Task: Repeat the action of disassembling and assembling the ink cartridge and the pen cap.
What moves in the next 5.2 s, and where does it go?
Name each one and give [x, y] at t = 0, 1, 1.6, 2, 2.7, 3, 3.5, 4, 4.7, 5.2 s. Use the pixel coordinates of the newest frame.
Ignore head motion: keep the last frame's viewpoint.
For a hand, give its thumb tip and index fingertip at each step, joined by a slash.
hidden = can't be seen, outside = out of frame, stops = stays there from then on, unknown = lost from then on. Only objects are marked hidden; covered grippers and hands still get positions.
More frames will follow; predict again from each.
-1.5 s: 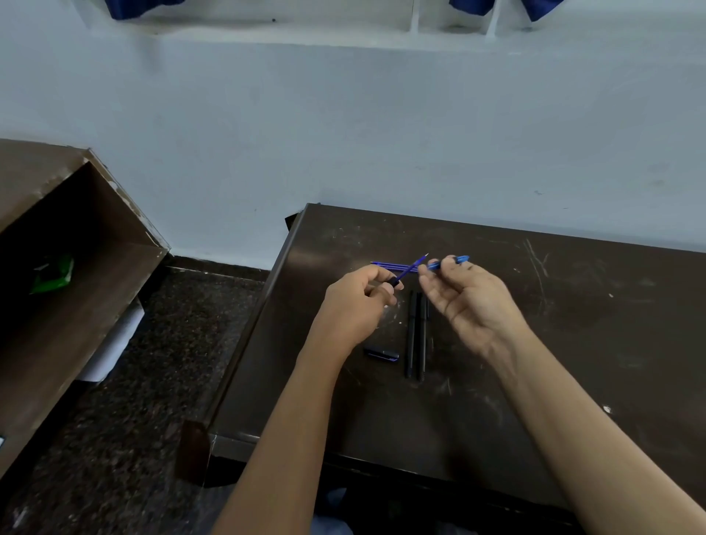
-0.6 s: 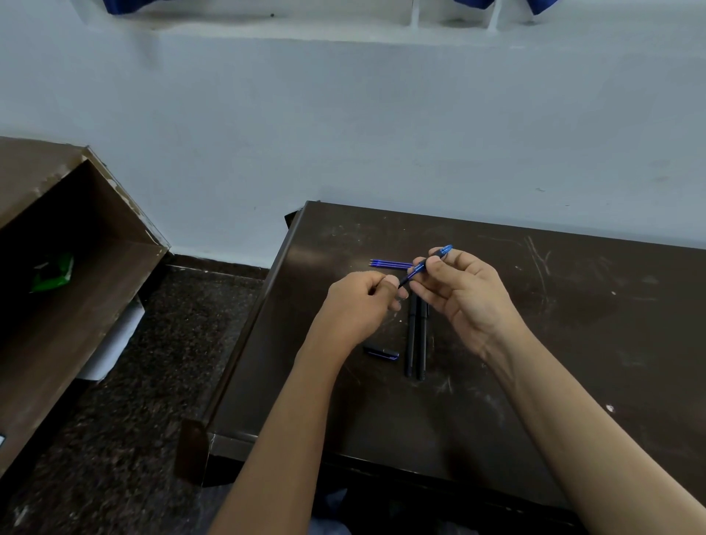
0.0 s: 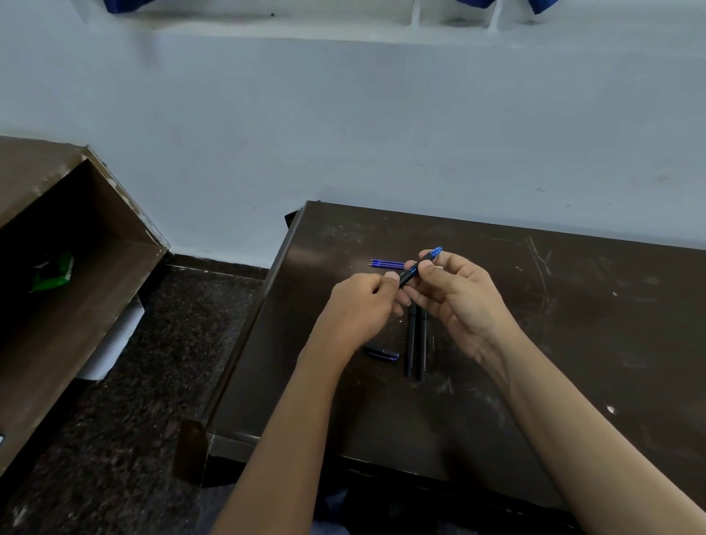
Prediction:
black pen with blue refill: [397, 283] [400, 284] [395, 284] [396, 282] [397, 284] [396, 284] [397, 284] [396, 280] [395, 284] [370, 281]
blue-tipped pen grip section: [426, 260] [426, 258] [424, 260] [423, 259] [422, 258] [421, 259] [421, 259] [418, 256] [423, 264] [397, 266]
left hand: [392, 268]/[408, 298] [392, 270]/[407, 294] [398, 282]/[395, 285] [395, 279]/[396, 283] [391, 275]/[400, 287] [390, 274]/[398, 290] [392, 279]/[399, 289] [387, 273]/[401, 291] [389, 281]/[399, 297] [366, 277]/[369, 279]
right hand: [421, 264]/[415, 257] [420, 260]/[417, 255] [414, 263]/[412, 256] [414, 263]/[412, 256] [411, 263]/[409, 257] [409, 263]/[408, 257] [412, 264]/[409, 257] [414, 262]/[407, 252] [412, 264]/[406, 263] [375, 359]/[370, 342]

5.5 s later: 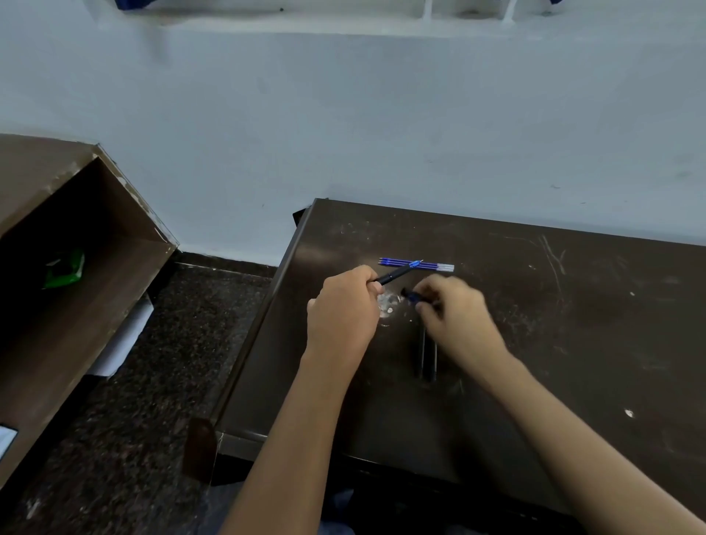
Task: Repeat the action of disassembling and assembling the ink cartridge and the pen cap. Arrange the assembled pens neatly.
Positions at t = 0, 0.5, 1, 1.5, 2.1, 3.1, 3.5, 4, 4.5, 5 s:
black pen with blue refill: [378, 282] [385, 285] [394, 293] [388, 299] [397, 308] [403, 317] [412, 317] [408, 306] [409, 307] [396, 302]
black pen cap with blue clip: [415, 297] [450, 269] [420, 286] [413, 297] [421, 308] [412, 298] [419, 299] [412, 296] [412, 295] [397, 293]
black capped pen: [421, 345] [421, 345] [421, 345] [421, 345] [421, 345] [421, 345] [421, 345] [421, 327] [420, 327] [406, 320]
black capped pen: [432, 351] [432, 351] [432, 351] [432, 351] [432, 351] [432, 351] [438, 330] [431, 325] [429, 326] [414, 320]
left hand: [373, 277]/[379, 280] [380, 279]/[386, 283] [389, 282]/[388, 280] [385, 291]/[388, 287] [398, 304]/[399, 300] [412, 314]/[396, 315] [416, 321]/[408, 303] [403, 315]/[399, 302] [405, 317]/[399, 303] [387, 316]/[384, 302]
right hand: [422, 306]/[415, 294] [457, 278]/[443, 264] [435, 289]/[418, 278] [430, 295]/[413, 287] [442, 305]/[423, 298] [439, 331]/[444, 304] [428, 334]/[438, 299] [423, 332]/[432, 301] [419, 333]/[431, 302] [404, 331]/[411, 303]

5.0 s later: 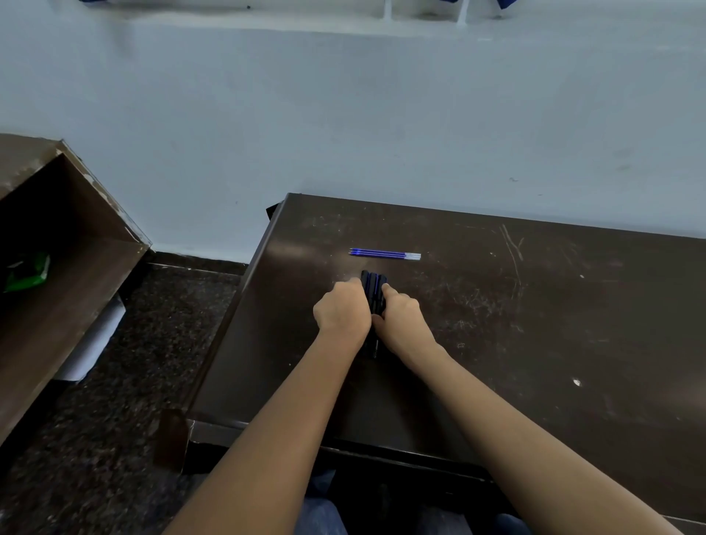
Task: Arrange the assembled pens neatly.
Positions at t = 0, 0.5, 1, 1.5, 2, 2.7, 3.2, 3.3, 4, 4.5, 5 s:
black pen with blue refill: [365, 289] [351, 287] stops
black pen cap with blue clip: [365, 280] [351, 279] stops
black capped pen: [373, 304] [358, 304] [359, 304] [358, 303] [355, 314] stops
black capped pen: [381, 304] [366, 304] [367, 304] [366, 303] [364, 315] stops
bunch of blue ink refills: [385, 254] [385, 254] [385, 254] [385, 254] [382, 254] [395, 267] [465, 307] [468, 309] [460, 303] stops
left hand: [356, 301]/[353, 289] [341, 299]/[338, 286] [344, 297]/[341, 286] [345, 295]/[339, 283] [343, 291]/[341, 277] [343, 289]/[342, 275] [346, 301]/[344, 282] [344, 302]/[343, 283] [345, 296]/[342, 279] stops
right hand: [372, 315]/[380, 289] [360, 311]/[366, 290] [362, 310]/[366, 291] [364, 309]/[370, 290] [398, 264]/[388, 245] [416, 268]/[406, 266] [483, 327]/[477, 327] [485, 333]/[479, 332] [470, 319]/[466, 322] stops

